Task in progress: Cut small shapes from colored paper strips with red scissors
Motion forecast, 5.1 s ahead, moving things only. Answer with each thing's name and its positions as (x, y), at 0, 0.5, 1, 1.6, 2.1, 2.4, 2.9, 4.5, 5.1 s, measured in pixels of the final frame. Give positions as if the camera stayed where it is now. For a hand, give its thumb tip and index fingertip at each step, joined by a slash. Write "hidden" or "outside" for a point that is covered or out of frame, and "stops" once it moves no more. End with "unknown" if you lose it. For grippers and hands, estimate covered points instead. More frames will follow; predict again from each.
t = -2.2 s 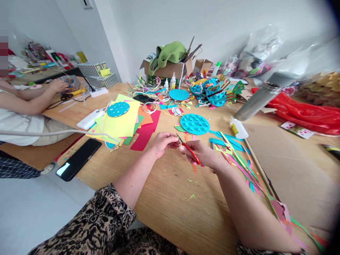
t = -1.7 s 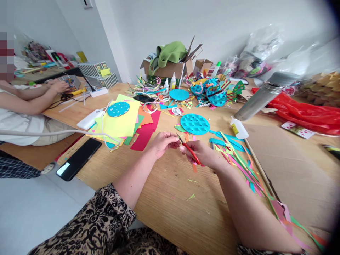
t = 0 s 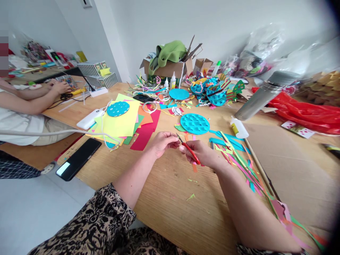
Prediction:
red-handled scissors: (190, 150) (190, 150) (190, 150) (190, 151) (187, 150) (184, 154) (196, 149) (235, 244) (182, 231)
small yellow-green paper pieces: (180, 142) (180, 142) (180, 142) (178, 139) (160, 150) stops
left hand: (179, 139)/(178, 139) (179, 139)/(178, 139) (178, 139)/(177, 139) (178, 139)/(177, 139) (167, 139)/(166, 139) (161, 144)/(161, 145) (158, 141)/(157, 143) (161, 130)/(161, 128) (159, 129)/(160, 126)
right hand: (177, 148)/(184, 156) (177, 149)/(184, 156) (177, 149)/(185, 156) (177, 150)/(187, 157) (182, 148)/(181, 147) (181, 151)/(180, 152) (189, 151)/(185, 148) (238, 247)/(227, 228) (184, 244)/(178, 219)

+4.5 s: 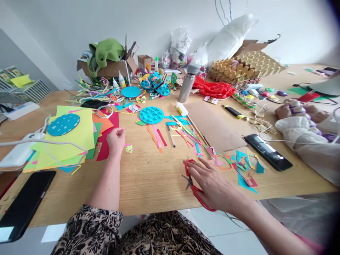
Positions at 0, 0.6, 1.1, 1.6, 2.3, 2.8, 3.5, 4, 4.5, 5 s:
red-handled scissors: (193, 185) (162, 199) (207, 202) (208, 191) (193, 183) (181, 190) (181, 182) (181, 182) (183, 181) (169, 147)
left hand: (124, 131)/(124, 129) (122, 131)/(122, 128) (122, 131)/(122, 128) (120, 130)/(120, 127) (140, 152)/(145, 146) (135, 161)/(139, 151) (130, 160)/(133, 153) (129, 155)/(133, 148) (124, 151)/(129, 146) (126, 151)/(131, 144)
right hand: (195, 185)/(188, 179) (165, 207)/(158, 194) (214, 206)/(199, 200) (214, 194)/(199, 183) (189, 180)/(184, 171) (183, 191)/(177, 191) (179, 182)/(174, 178) (178, 180)/(174, 176) (178, 179)/(175, 175) (169, 146)/(167, 146)

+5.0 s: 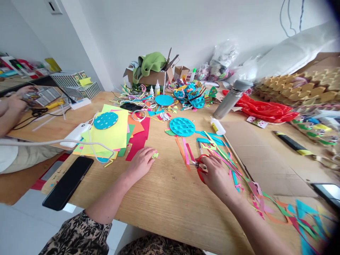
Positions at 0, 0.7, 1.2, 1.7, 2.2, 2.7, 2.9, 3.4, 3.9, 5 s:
red-handled scissors: (200, 167) (195, 167) (215, 159) (187, 154) (171, 144) (169, 151) (171, 151) (171, 152) (168, 159) (167, 161)
narrow red paper strip: (190, 152) (190, 152) (198, 146) (165, 146) (155, 140) (156, 143) (156, 143) (156, 145) (153, 143) (153, 144)
left hand: (153, 158)/(158, 152) (148, 152)/(150, 144) (168, 156)/(168, 149) (172, 150)/(171, 153) (159, 142)/(157, 144) (159, 145)/(158, 146) (161, 147)/(159, 148) (161, 147)/(159, 149) (158, 144)/(156, 145) (159, 144)/(158, 146)
right hand: (200, 166)/(198, 165) (197, 164)/(196, 168) (208, 153)/(211, 153) (175, 153)/(179, 154) (161, 140)/(165, 143) (160, 148)/(164, 153) (161, 148)/(165, 152) (161, 149)/(165, 153) (158, 154)/(165, 165) (156, 155)/(163, 166)

